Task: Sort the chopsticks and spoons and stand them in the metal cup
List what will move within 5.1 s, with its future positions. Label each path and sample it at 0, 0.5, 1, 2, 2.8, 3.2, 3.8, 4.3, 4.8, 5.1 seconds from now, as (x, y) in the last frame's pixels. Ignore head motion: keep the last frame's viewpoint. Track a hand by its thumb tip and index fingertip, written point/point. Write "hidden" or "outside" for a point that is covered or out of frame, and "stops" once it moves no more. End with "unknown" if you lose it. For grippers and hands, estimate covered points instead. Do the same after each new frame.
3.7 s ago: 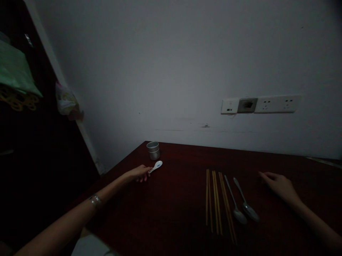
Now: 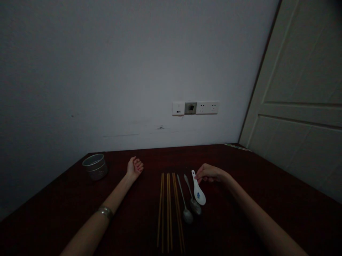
metal cup: (96, 166) (96, 166) (96, 166) (96, 166) (95, 169) (94, 168) (108, 161) (161, 153) (171, 156) (173, 157)
right hand: (196, 178)/(197, 181) (195, 178)/(197, 181) (195, 178)/(196, 181) (208, 164)/(208, 169) stops

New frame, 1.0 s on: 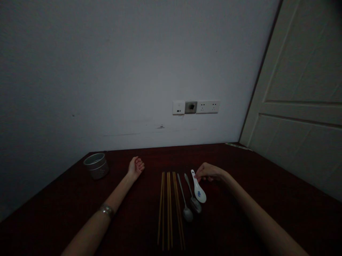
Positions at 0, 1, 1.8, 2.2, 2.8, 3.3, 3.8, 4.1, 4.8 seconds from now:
metal cup: (97, 166) (97, 166) (95, 168) (94, 168) (107, 161) (161, 152) (172, 155) (175, 155) (175, 156)
right hand: (196, 177)/(197, 180) (208, 163)/(208, 168) stops

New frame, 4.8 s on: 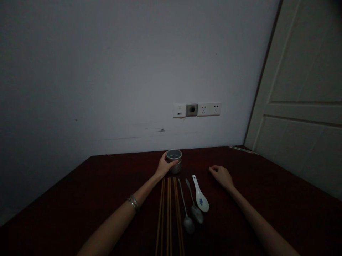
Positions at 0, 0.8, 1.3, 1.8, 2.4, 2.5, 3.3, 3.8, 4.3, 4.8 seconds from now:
pair of wooden chopsticks: (161, 215) (161, 215) (161, 215) (161, 215) (161, 216) (161, 215) (166, 175) (168, 177) (169, 180) (169, 184)
left hand: (177, 161)/(172, 152) (168, 159)/(163, 152) (157, 169)/(159, 171) (162, 179)/(159, 184) (166, 186)/(162, 187) (166, 187)/(162, 187) (169, 153)/(165, 159) (172, 156)/(167, 163) (175, 158)/(176, 155) (178, 162)/(179, 160)
right hand: (210, 168)/(209, 172) (210, 168)/(210, 173) (210, 168)/(210, 172) (210, 169)/(210, 172) (210, 169)/(210, 172) (210, 169)/(209, 172) (174, 167)/(170, 164) (165, 174)/(163, 179) (169, 178)/(165, 180) (182, 163)/(177, 163)

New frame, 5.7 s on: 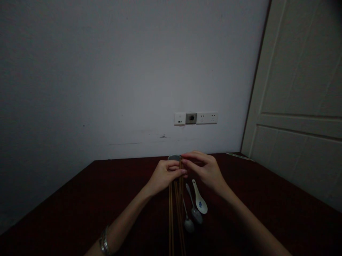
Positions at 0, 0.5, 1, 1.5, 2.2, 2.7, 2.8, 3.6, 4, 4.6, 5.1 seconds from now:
pair of wooden chopsticks: (181, 186) (182, 187) (180, 187) (173, 181) (172, 182) (177, 161) (178, 146) (173, 146) (173, 148) stops
left hand: (187, 171)/(188, 171) (188, 173)/(188, 173) (187, 173)/(188, 173) (178, 164)/(180, 162) (176, 162)/(177, 161) (161, 147)/(166, 147) (154, 147)/(160, 150) (149, 165)/(152, 169) stops
right hand: (185, 161)/(182, 159) (184, 163)/(180, 161) (185, 164)/(180, 160) (182, 169)/(177, 167) (170, 178)/(169, 180) (176, 156)/(175, 158) (177, 140)/(177, 142) (172, 140)/(172, 142) (173, 143)/(173, 144) (173, 148)/(172, 149) (172, 150)/(172, 150)

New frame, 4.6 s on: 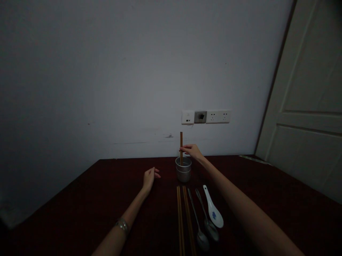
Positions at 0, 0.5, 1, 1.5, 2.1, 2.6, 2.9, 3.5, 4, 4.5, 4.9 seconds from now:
left hand: (155, 167)/(158, 171) (155, 167)/(158, 172) (156, 168)/(159, 171) (156, 167)/(159, 172) (156, 169)/(158, 171) (156, 171)/(157, 168) (158, 171)/(158, 170) (161, 176)/(161, 177) (177, 195)/(172, 197) (184, 201)/(178, 199) (183, 199)/(178, 198)
right hand: (181, 148)/(180, 150) (180, 151)/(180, 151) (180, 153)/(181, 150) (193, 147)/(189, 151) (213, 174)/(212, 170) (215, 189)/(214, 181) stops

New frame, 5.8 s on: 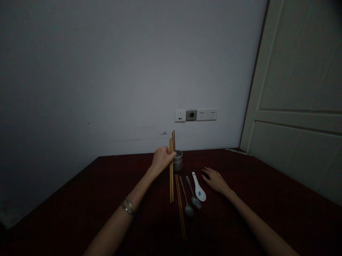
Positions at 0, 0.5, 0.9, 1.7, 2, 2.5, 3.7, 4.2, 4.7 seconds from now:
pair of wooden chopsticks: (172, 171) (172, 168) (173, 167) (175, 163) (174, 166) (174, 168) (178, 171) (178, 171) (171, 164)
left hand: (172, 153)/(170, 157) (173, 152)/(170, 156) (174, 152)/(171, 156) (177, 150)/(175, 151) (177, 148)/(178, 149) (179, 152)/(181, 154) (183, 157)/(185, 159) (182, 157)/(185, 158) (174, 147)/(175, 150)
right hand: (203, 176)/(202, 170) (199, 169)/(197, 165) (176, 169)/(173, 166) (173, 166)/(172, 168) (174, 171)/(171, 172) (188, 149)/(182, 143) (185, 152)/(177, 145) (186, 153)/(178, 145) (174, 164)/(171, 166)

